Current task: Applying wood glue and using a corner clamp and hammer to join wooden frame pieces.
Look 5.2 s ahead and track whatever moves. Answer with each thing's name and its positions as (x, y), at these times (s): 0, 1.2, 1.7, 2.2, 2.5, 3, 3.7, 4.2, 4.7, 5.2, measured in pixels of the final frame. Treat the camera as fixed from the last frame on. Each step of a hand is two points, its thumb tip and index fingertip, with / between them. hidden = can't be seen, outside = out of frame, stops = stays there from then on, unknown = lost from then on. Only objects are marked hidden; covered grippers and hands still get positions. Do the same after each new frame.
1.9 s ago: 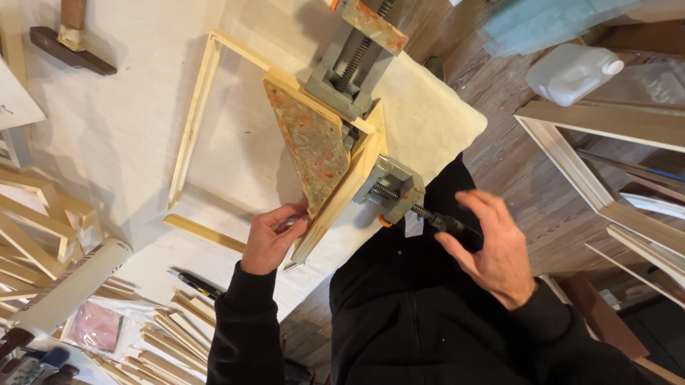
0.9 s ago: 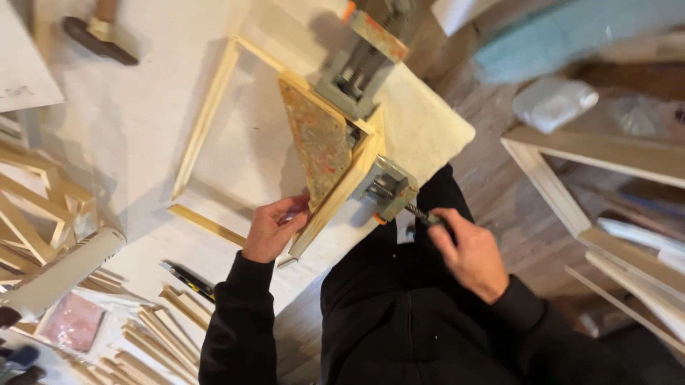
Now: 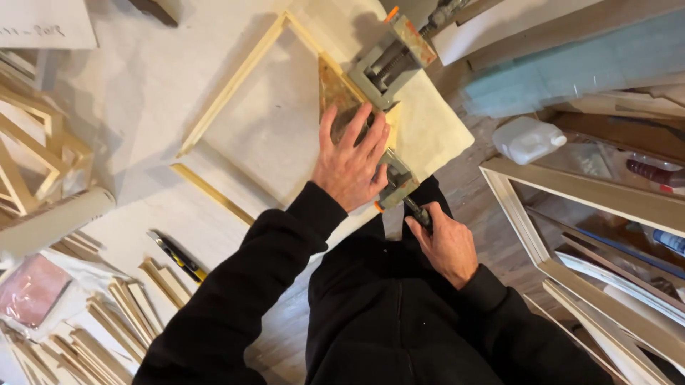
small metal strip of nails: (288, 250) (288, 250) (288, 250) (287, 249) (316, 298) (341, 338) (366, 320) (302, 230) stops
tiny nail: hidden hidden hidden hidden hidden hidden (361, 328) (360, 282) (390, 277) (438, 234)
black clamp screw handle: (422, 216) (445, 214) (450, 201) (443, 248) (443, 248) (443, 248) (443, 248) hidden hidden hidden
black clamp screw handle: (447, 11) outside outside outside stops
left hand: (381, 167)/(380, 125) (465, 199)/(465, 216) (460, 190)/(458, 195) (298, 237)/(292, 230) (333, 282)/(322, 273) (354, 335)/(354, 321) (354, 333)/(360, 327) (303, 249)/(292, 241) (377, 311)/(355, 314) (439, 257)/(416, 261)
right hand: (408, 223)/(425, 214) (507, 11)/outside outside (520, 35)/(513, 18) (376, 289)/(345, 278) (356, 333)/(336, 334) (369, 330)/(355, 327) (360, 284)/(364, 278) (416, 253)/(425, 256) (458, 214)/(466, 222)

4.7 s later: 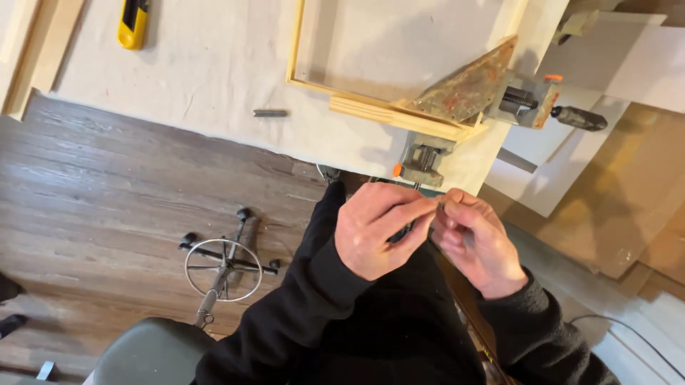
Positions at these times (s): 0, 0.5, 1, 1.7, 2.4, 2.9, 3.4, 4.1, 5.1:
wooden-handled hammer: hidden hidden hidden hidden hidden (661, 95) (525, 163) (518, 163) (571, 152)
tiny nail: (441, 200) (489, 204) (519, 149) (499, 119) (501, 117) (497, 130) (500, 125) (498, 131) hidden
left hand: (424, 212)/(427, 196) (493, 216)/(498, 201) (470, 180)/(473, 175) (493, 133)/(495, 123) (493, 129)/(493, 124) (489, 138)/(490, 130) (492, 140)/(494, 132) (492, 140)/(492, 134) (473, 134)/(496, 76)
right hand: (453, 204)/(453, 213) (492, 206)/(491, 215) (525, 153)/(528, 148) (518, 119)/(508, 116) unknown

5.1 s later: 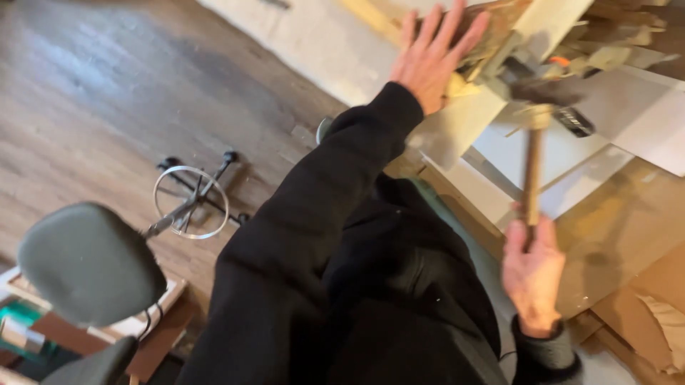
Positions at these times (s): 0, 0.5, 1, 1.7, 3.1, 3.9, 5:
wooden-handled hammer: (535, 139) (523, 138) (514, 153) (504, 153) hidden outside outside
black clamp screw handle: hidden hidden hidden hidden (360, 147) (356, 156) (337, 172)
black clamp screw handle: (574, 121) (574, 121) (574, 121) (574, 121) (574, 121) (535, 112) (567, 107)
left hand: (445, 91)/(482, 9) (437, 88)/(482, 8) (446, 94)/(490, 11) (448, 95)/(490, 9) (382, 159)/(358, 142) (370, 164)/(351, 178) (328, 162)/(344, 185)
right hand: (516, 223)/(517, 208) (502, 214)/(505, 199) (496, 213)/(501, 199) (493, 211)/(500, 199) unknown

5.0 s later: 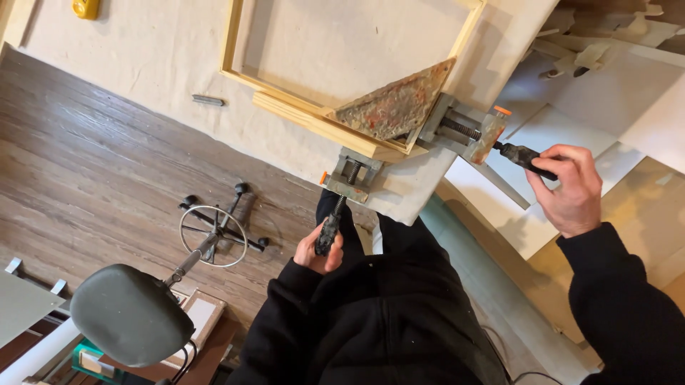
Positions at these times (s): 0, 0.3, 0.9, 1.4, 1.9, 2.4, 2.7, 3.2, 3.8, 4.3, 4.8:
light wooden picture frame: (348, 53) (348, 53) (348, 53) (348, 53) (348, 53) (348, 53) (348, 53) (337, 29) (337, 15) outside outside
paint-stained triangular plate: (396, 107) (396, 107) (396, 107) (411, 86) (360, 49) (345, 58) stops
black clamp screw handle: (327, 233) (330, 228) (330, 228) (330, 228) (330, 228) (334, 235) (335, 236) (279, 170) stops
black clamp screw handle: (529, 160) (534, 148) (534, 148) (534, 148) (534, 148) (535, 165) (538, 164) (497, 128) stops
left hand: (320, 221)/(338, 241) (351, 222)/(311, 198) (367, 133)/(358, 89) (400, 126)/(391, 58) (364, 87)/(338, 21) (341, 239)/(322, 227) (327, 240)/(337, 234) (209, 89)/(204, 79) (167, 20)/(179, 22) unknown
right hand: (525, 170)/(543, 161) (543, 153)/(569, 134) (474, 116)/(487, 90) (493, 99)/(503, 74) (553, 116)/(542, 115) (542, 155)/(525, 172) (531, 175)/(537, 156) outside outside (275, 93)/(300, 65) (165, 58)/(197, 24)

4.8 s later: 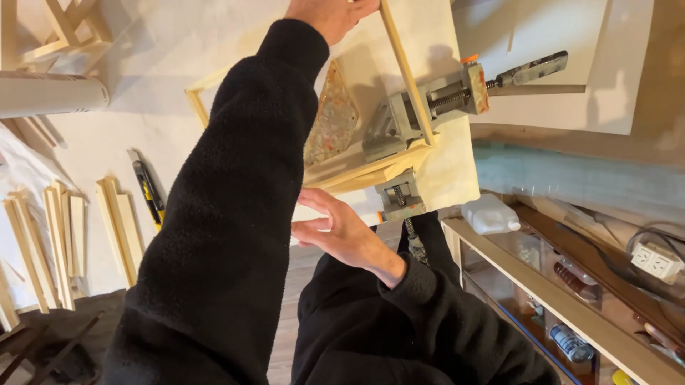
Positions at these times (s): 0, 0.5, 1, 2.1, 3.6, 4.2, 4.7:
light wooden picture frame: (321, 96) (319, 100) (322, 91) (315, 100) (315, 97) (316, 107) (313, 110)
paint-stained triangular plate: (332, 118) (332, 118) (332, 118) (363, 111) (388, 114) (373, 141) (369, 143)
wooden spacer block: (364, 174) (364, 174) (364, 174) (364, 174) (364, 174) (349, 186) (348, 185)
left hand: (372, 2)/(365, 5) (373, 12)/outside (316, 159)/(306, 146) (341, 131)/(344, 102) (366, 151)/(357, 106) (313, 195)/(322, 169) (311, 197)/(321, 171)
right hand: (294, 229)/(291, 191) (361, 207)/(351, 188) (410, 76)/(428, 52) (408, 71)/(415, 61) (409, 60)/(411, 46) (405, 167)/(361, 132) (398, 165)/(356, 135)

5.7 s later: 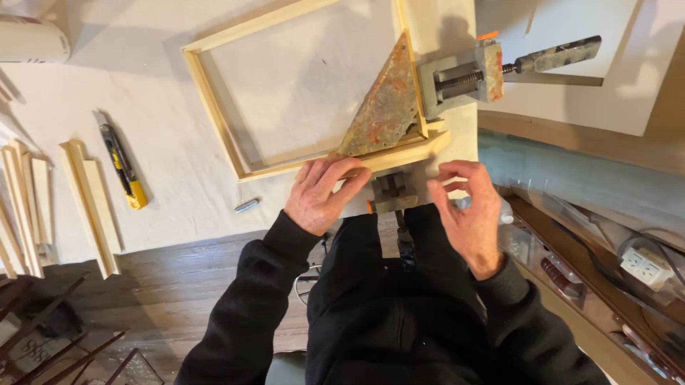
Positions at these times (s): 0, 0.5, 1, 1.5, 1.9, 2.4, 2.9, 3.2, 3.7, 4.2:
wooden spacer block: (385, 158) (369, 163) (370, 163) (375, 155) stops
left hand: (346, 187)/(365, 167) (311, 159)/(319, 145) (309, 161)/(322, 146) (382, 170)/(396, 152) (381, 170)/(395, 154) (383, 170)/(395, 154) (384, 171)/(397, 154) (385, 170)/(397, 153) (385, 170)/(397, 154) (410, 179)/(423, 140)
right hand: (430, 179)/(443, 163) (422, 151)/(436, 145) (425, 152)/(436, 132) (430, 181)/(446, 169) (411, 259)/(417, 250) (404, 258)/(417, 240) (420, 243)/(390, 246) (401, 257)/(413, 239) (418, 246)/(400, 253) (418, 32)/outside

